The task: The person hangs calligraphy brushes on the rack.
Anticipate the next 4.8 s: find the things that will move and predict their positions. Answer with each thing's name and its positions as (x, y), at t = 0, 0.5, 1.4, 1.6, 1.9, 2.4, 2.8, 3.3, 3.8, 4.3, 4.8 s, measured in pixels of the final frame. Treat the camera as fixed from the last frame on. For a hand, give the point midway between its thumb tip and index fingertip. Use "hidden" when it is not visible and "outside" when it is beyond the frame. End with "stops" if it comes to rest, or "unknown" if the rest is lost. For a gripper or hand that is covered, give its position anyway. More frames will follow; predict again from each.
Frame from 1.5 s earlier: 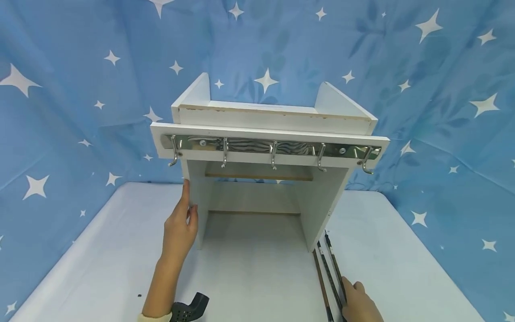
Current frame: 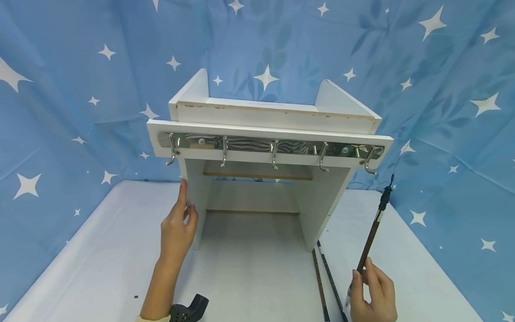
dark brown calligraphy brush: (371, 238) (363, 238) (361, 236) (361, 236) (360, 235) (358, 234) (356, 234) (354, 235) (352, 232) (349, 230) (345, 228)
right hand: (369, 266) (365, 265) (365, 264) (365, 263) (364, 263) (363, 262) (360, 263) (356, 261) (350, 259) (347, 260) (342, 261)

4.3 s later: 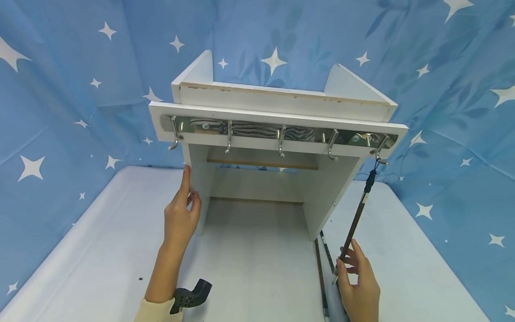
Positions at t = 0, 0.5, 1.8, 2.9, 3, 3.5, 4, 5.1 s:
dark brown calligraphy brush: (355, 223) (350, 220) (345, 208) stops
right hand: (351, 252) (346, 253) (336, 259) (337, 267) (337, 268) (338, 274) (341, 280) (343, 276)

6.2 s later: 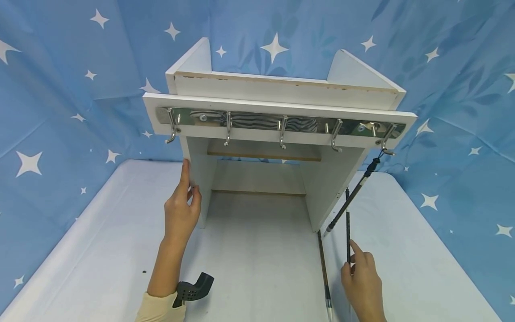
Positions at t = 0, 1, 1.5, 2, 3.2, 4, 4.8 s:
black calligraphy brush: (348, 243) (358, 226) (365, 223) (362, 223) (339, 214) (338, 212) (333, 212)
right hand: (355, 254) (363, 247) (364, 245) (361, 248) (346, 244) (344, 243) (340, 241)

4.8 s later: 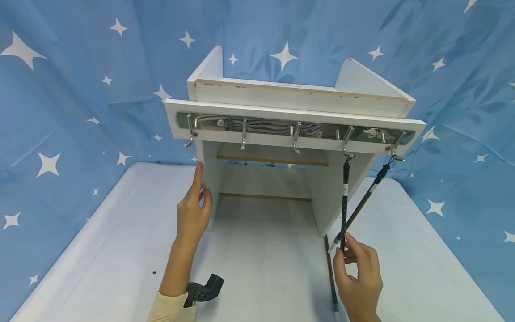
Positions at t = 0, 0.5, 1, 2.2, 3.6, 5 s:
black calligraphy brush: (344, 216) (334, 217) (324, 216) (333, 215) (334, 213) (347, 217)
right hand: (350, 243) (348, 244) (346, 244) (347, 244) (344, 241) (335, 246)

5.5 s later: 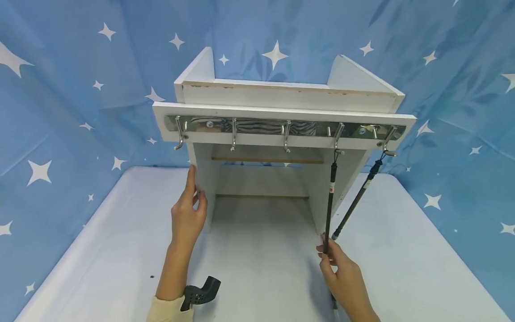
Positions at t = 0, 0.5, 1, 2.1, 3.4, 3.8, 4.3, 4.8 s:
black calligraphy brush: (329, 211) (309, 198) stops
reddish-brown calligraphy brush: (334, 302) (334, 302) (331, 272) (331, 270) (334, 262) (338, 245) (346, 229) (358, 219)
right hand: (327, 248) (325, 266) (331, 268) (334, 272) (341, 266) (345, 254) (352, 244) (358, 242)

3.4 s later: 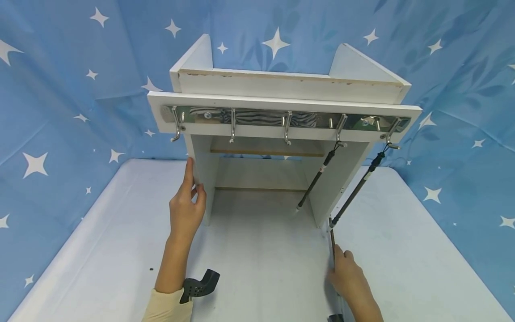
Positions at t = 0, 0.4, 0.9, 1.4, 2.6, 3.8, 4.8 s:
reddish-brown calligraphy brush: (334, 256) (338, 239) (347, 223) (359, 214) (328, 216) (292, 215) (285, 211)
right hand: (340, 260) (345, 247) (352, 238) (358, 236) (331, 243) (299, 248) (294, 244)

